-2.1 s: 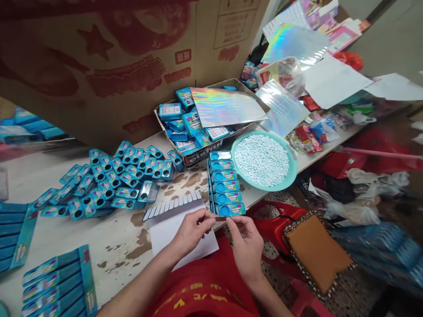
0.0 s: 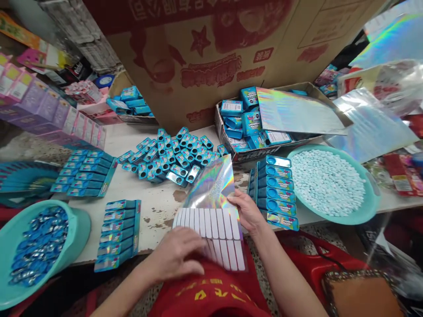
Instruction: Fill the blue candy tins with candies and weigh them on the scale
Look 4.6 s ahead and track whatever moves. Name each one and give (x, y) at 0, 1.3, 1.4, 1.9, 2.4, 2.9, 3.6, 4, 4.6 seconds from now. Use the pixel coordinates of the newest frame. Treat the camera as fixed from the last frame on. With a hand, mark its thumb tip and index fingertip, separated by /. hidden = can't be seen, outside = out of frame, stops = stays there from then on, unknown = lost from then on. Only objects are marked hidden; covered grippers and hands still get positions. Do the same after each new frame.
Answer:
holographic sticker sheet: (210, 220) (203, 213) (204, 216) (207, 222) (200, 206) (199, 232) (201, 237) (200, 236) (197, 228)
left hand: (196, 241)/(195, 225) (174, 214)/(174, 203) (174, 214)/(174, 206) (172, 214)/(174, 213) (180, 223)/(184, 224) (180, 210)/(178, 214) (180, 208)/(178, 209) (179, 207)/(176, 209) (215, 210)/(212, 213)
right hand: (229, 197)/(225, 191) (234, 216)/(237, 205) (234, 217)/(237, 207) (236, 224)/(238, 218) (205, 227)/(211, 207) (220, 221)/(223, 231) (233, 220)/(237, 231) (232, 220)/(236, 226) (220, 207)/(219, 208)

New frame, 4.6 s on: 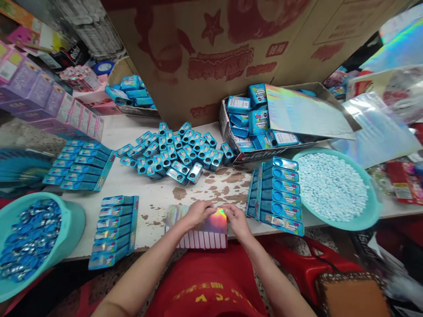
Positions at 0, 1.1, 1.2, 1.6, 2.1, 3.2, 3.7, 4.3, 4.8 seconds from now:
holographic sticker sheet: (197, 227) (195, 220) (196, 220) (208, 216) stops
holographic sticker strip: hidden (232, 226) (242, 220) (272, 200) (285, 168) hidden hidden hidden hidden
holographic sticker strip: hidden hidden hidden hidden hidden hidden hidden (239, 207) (278, 169)
left hand: (216, 209)/(214, 212) (213, 190)/(214, 189) (218, 187)/(220, 181) (271, 198)/(269, 204) (273, 163)/(278, 160) (209, 194)/(212, 191) (212, 200)/(212, 199) (218, 180)/(220, 179) (270, 168)/(270, 172)
right hand: (223, 207)/(220, 207) (238, 224)/(237, 227) (248, 219)/(250, 222) (278, 198)/(275, 200) (289, 167)/(289, 169) (229, 200)/(225, 192) (220, 202)/(217, 193) (242, 206)/(242, 208) (284, 168)/(282, 171)

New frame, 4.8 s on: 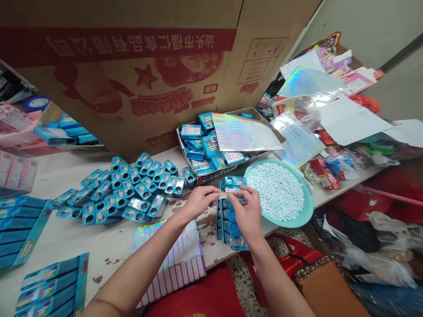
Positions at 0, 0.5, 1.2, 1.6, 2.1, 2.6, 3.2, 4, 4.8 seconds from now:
holographic sticker strip: (227, 194) (233, 179) hidden hidden hidden hidden hidden hidden hidden
holographic sticker strip: hidden hidden hidden hidden (195, 245) (227, 222) (237, 200) hidden hidden
left hand: (220, 195)/(222, 197) (222, 177)/(225, 174) (176, 227)/(175, 217) (176, 224)/(179, 223) (180, 217)/(182, 210) (225, 221)/(223, 217) (226, 199)/(225, 193) (175, 227)/(174, 217) (175, 216)/(180, 215)
right hand: (230, 193)/(231, 195) (237, 178)/(240, 178) (198, 230)/(195, 229) (183, 232)/(179, 219) (198, 251)/(200, 254) (235, 220)/(235, 225) (240, 198)/(247, 197) (210, 240)/(209, 238) (190, 244)/(191, 247)

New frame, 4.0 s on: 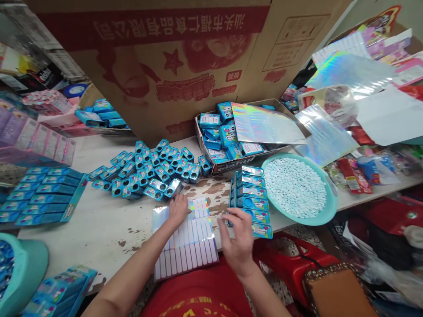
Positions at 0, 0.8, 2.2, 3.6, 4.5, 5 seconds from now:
holographic sticker strip: hidden (204, 225) (248, 201) hidden hidden hidden
holographic sticker strip: hidden hidden hidden hidden (201, 222) (245, 219)
left hand: (188, 208)/(188, 200) (190, 199)/(194, 198) (235, 201)/(235, 207) (183, 209)/(182, 207) (189, 207)/(197, 198) (237, 213)/(232, 227)
right hand: (225, 219)/(225, 216) (203, 223)/(204, 226) (259, 199)/(264, 204) (197, 215)/(195, 207) (213, 224)/(214, 230) (255, 220)/(254, 227)

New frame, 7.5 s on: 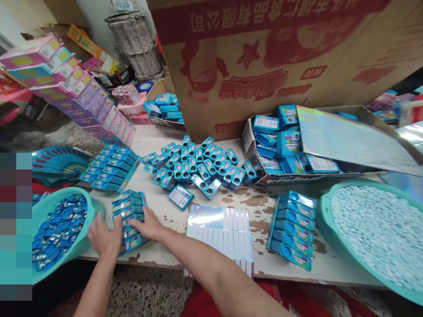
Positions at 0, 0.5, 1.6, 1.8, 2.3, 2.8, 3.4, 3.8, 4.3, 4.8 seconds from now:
blue candy tin: (180, 196) (186, 197) (189, 192) (189, 191) (192, 195) (198, 195) (197, 194) (202, 195) hidden hidden
left hand: (124, 212)/(111, 208) (191, 202)/(178, 191) (178, 196)/(182, 191) (184, 198)/(187, 193) (188, 205)/(191, 206) (192, 205)/(197, 203) (187, 190)/(190, 190) (203, 194)/(205, 196) (209, 206)/(210, 195) (212, 214)/(218, 208)
right hand: (130, 222)/(138, 205) (233, 257)/(228, 251) (239, 264)/(236, 258) (239, 263)/(236, 258) (238, 267)/(235, 260) (233, 267)/(233, 263) (235, 262)/(234, 258) (235, 254)/(233, 252) (236, 234)/(232, 225) (222, 221)/(225, 213)

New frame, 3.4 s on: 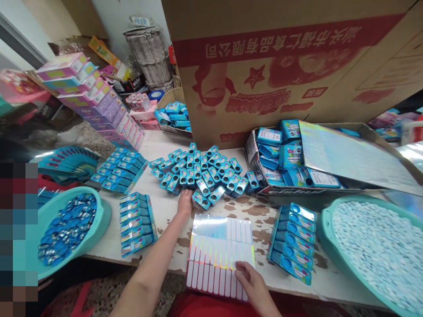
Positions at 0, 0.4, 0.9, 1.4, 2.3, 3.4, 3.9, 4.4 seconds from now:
holographic sticker strip: hidden hidden hidden hidden (240, 243) (292, 259) (294, 262) hidden
left hand: (190, 196)/(194, 196) (206, 200)/(208, 203) (212, 212)/(213, 202) (214, 220)/(220, 215) (224, 215)/(225, 213) (282, 250)/(285, 249) (287, 253)/(281, 246) (272, 252)/(271, 245)
right hand: (236, 270)/(234, 266) (235, 262)/(233, 260) (237, 242)/(234, 233) (224, 229)/(226, 221) (247, 240)/(250, 246) (303, 260)/(298, 260) (301, 261)/(312, 265) (304, 263)/(307, 266)

